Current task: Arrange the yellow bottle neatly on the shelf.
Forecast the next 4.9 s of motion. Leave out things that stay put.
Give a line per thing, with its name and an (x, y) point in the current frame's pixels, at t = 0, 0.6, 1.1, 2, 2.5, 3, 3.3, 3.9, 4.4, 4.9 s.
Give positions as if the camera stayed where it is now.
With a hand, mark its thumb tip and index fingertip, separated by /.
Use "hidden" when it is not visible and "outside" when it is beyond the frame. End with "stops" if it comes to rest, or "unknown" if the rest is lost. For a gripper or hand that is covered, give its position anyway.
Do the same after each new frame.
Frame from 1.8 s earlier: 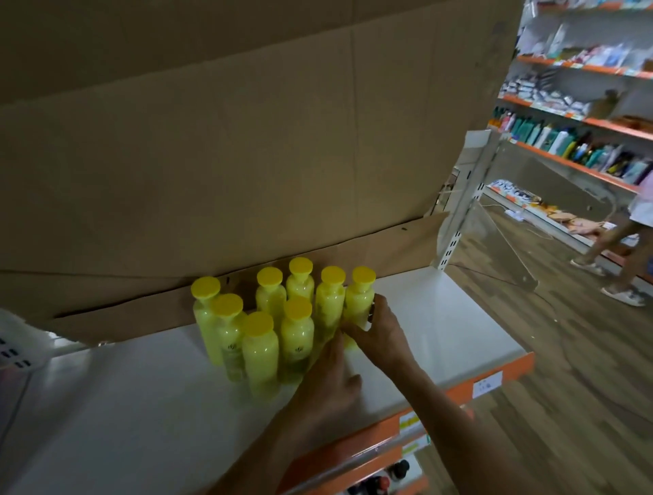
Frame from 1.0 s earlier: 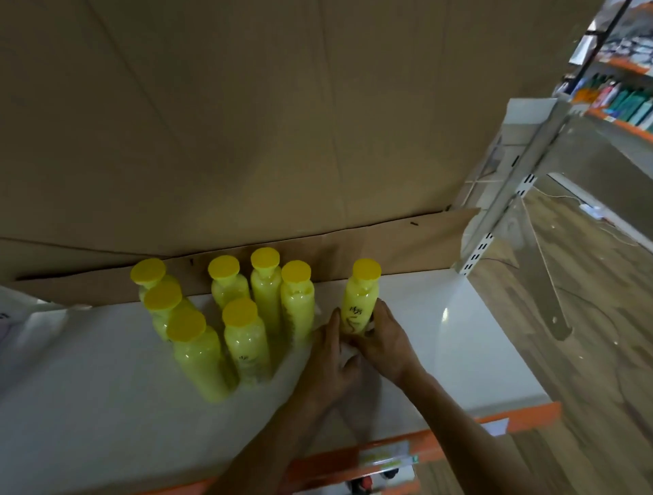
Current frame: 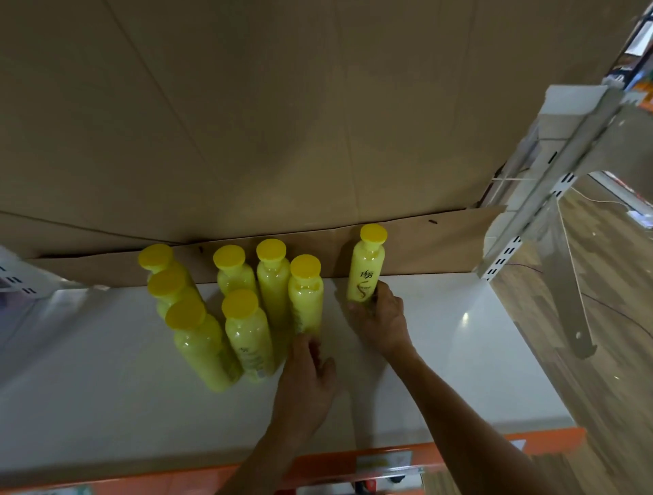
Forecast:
yellow bottle: (306, 299) (324, 295) (362, 306) (372, 297) stops
yellow bottle: (273, 281) (273, 281) (273, 281) (273, 281) (273, 281) (273, 281) (278, 279) (292, 294) stops
yellow bottle: (250, 335) (250, 335) (250, 335) (250, 335) (250, 335) (250, 335) (259, 328) (269, 329) stops
left hand: (331, 360)/(320, 341) (320, 345)/(302, 314) (357, 354)/(351, 308) (365, 352)/(361, 305) (327, 379)/(322, 335) (279, 399)/(265, 372) (278, 387)/(250, 346) (278, 378)/(246, 340) (279, 368)/(254, 340) (279, 365)/(254, 337)
right hand: (351, 303)/(368, 287) (339, 346)/(346, 315) (347, 337)/(370, 316) (353, 332)/(373, 319) (358, 366)/(364, 346) (278, 336)/(301, 285) (280, 328)/(287, 301) (289, 339)/(298, 311) (294, 337)/(304, 298) (293, 338)/(303, 309)

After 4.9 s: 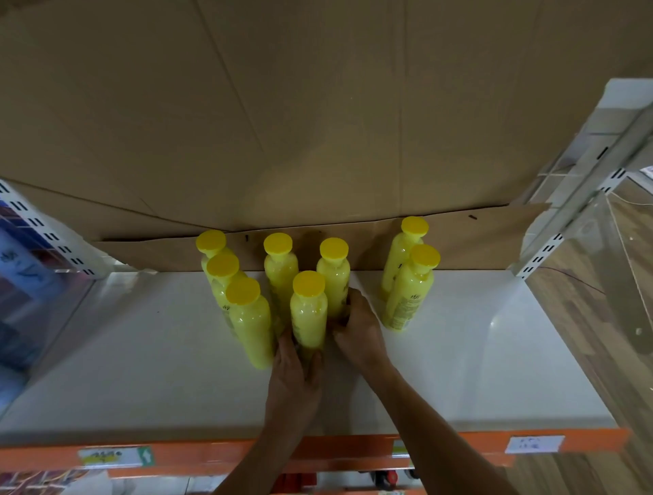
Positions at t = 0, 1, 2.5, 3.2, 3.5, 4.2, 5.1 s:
yellow bottle: (334, 278) (352, 256) (351, 249) stops
yellow bottle: (309, 313) (311, 315) (357, 298) (358, 295) (356, 291) (358, 285) (359, 279)
left hand: (318, 349)/(294, 322) (317, 350)/(298, 326) (351, 333)/(344, 310) (343, 335)/(342, 306) (341, 333)/(342, 303) (344, 328)/(343, 297) (255, 365)/(241, 348)
right hand: (330, 325)/(339, 298) (342, 296)/(358, 284) (344, 332)/(364, 318) (344, 326)/(359, 308) (344, 321)/(360, 306) (349, 325)/(362, 302) (267, 367)/(279, 324)

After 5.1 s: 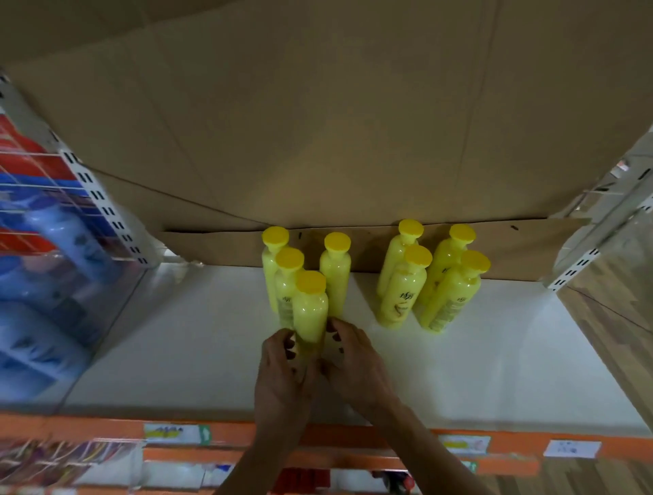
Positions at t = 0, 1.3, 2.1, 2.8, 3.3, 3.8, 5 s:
yellow bottle: (310, 313) (413, 316) (411, 314) (446, 321) (435, 328) stops
yellow bottle: (336, 272) (336, 272) (347, 278) (381, 312) (396, 314) stops
left hand: (314, 354)/(298, 338) (360, 352)/(352, 315) (349, 317)/(327, 288) (390, 343)/(372, 317) (407, 344)/(385, 315) (423, 373)/(414, 359) (445, 372)/(414, 330)
right hand: (317, 358)/(328, 318) (397, 345)/(417, 324) (399, 350)/(418, 327) (430, 354)/(448, 338) (422, 362)/(439, 340) (457, 323)/(474, 291) (448, 330)/(457, 307)

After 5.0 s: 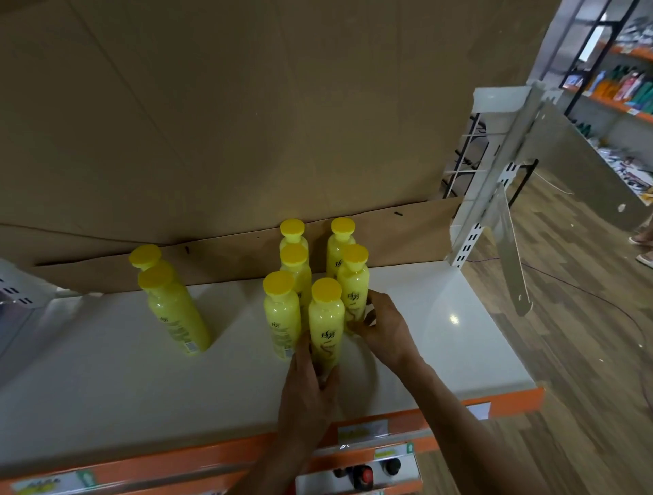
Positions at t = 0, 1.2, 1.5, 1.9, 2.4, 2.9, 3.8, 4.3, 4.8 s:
yellow bottle: (353, 286) (343, 269) stops
yellow bottle: (326, 322) (353, 302) stops
yellow bottle: (283, 315) (283, 315) (283, 315) (283, 315) (283, 313) (296, 316) stops
left hand: (339, 364)/(310, 327) (358, 338)/(341, 314) (359, 337)/(341, 312) (339, 360)/(328, 341) (305, 341)/(272, 331) (316, 346)/(292, 327) (308, 350)/(291, 326) (306, 347)/(293, 323) (221, 357)/(220, 351)
right hand: (347, 322)/(356, 297) (373, 344)/(365, 325) (363, 342)/(361, 321) (362, 356)/(365, 352) (291, 376)/(298, 336) (310, 353)/(314, 346) (306, 351)/(314, 336) (303, 358)/(319, 350) (250, 375)/(255, 371)

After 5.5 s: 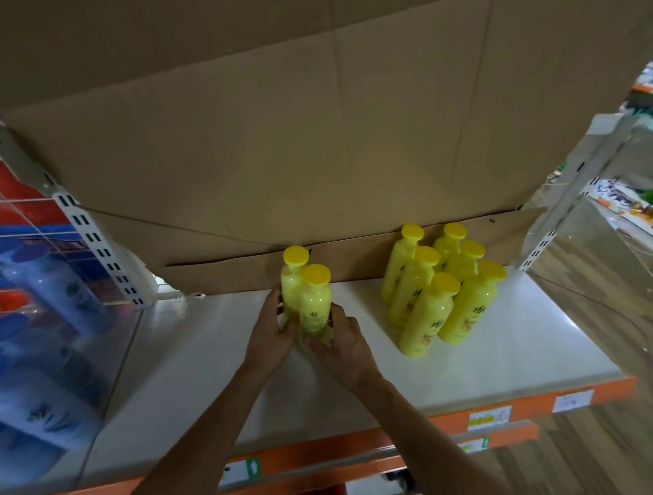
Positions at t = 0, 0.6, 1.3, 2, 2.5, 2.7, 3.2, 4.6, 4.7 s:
yellow bottle: (315, 302) (360, 302) (373, 318) (457, 351) (489, 344) (482, 344) (482, 346) (480, 323) (480, 322)
yellow bottle: (293, 283) (315, 288) (331, 316) (411, 356) (418, 349) (420, 347) (424, 347) (432, 338) (432, 337)
left hand: (302, 312)/(286, 284) (323, 322)/(311, 297) (349, 350)/(327, 325) (425, 397)/(406, 360) (423, 393)/(407, 348) (431, 388)/(411, 353) (433, 391)/(414, 354) (454, 377)/(419, 356) (453, 377)/(419, 355)
right hand: (304, 338)/(322, 309) (352, 332)/(365, 308) (353, 346)/(377, 326) (437, 379)/(452, 358) (463, 371)/(489, 344) (471, 380)/(477, 354) (476, 390)/(477, 359) (466, 361)/(479, 345) (467, 361)/(478, 345)

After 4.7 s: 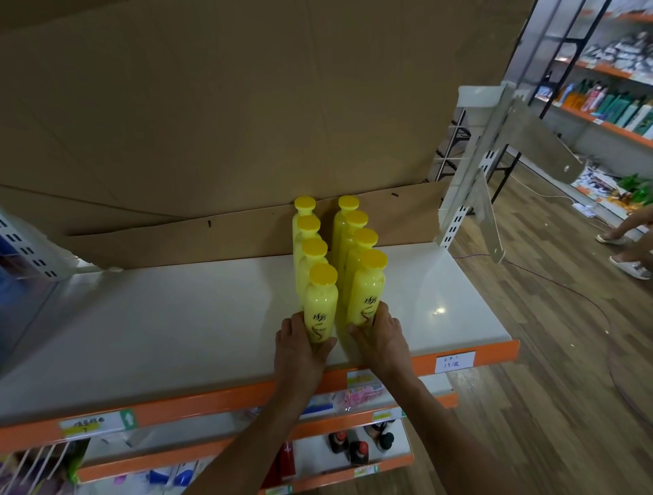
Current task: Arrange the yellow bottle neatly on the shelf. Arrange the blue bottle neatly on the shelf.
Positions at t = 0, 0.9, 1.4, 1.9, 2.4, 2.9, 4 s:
blue bottle: hidden hidden hidden outside outside outside (94, 305)
blue bottle: hidden hidden hidden outside outside outside (44, 316)
left hand: (335, 339)/(308, 320) (335, 339)/(307, 317) (330, 353)/(309, 324) (215, 350)/(214, 340) (12, 392)/(6, 385) outside (53, 342)/(25, 311)
right hand: (351, 325)/(367, 311) (358, 326)/(367, 314) (363, 343)/(374, 335) (265, 361)/(261, 355) (116, 370)/(107, 353) outside (70, 331)/(96, 305)

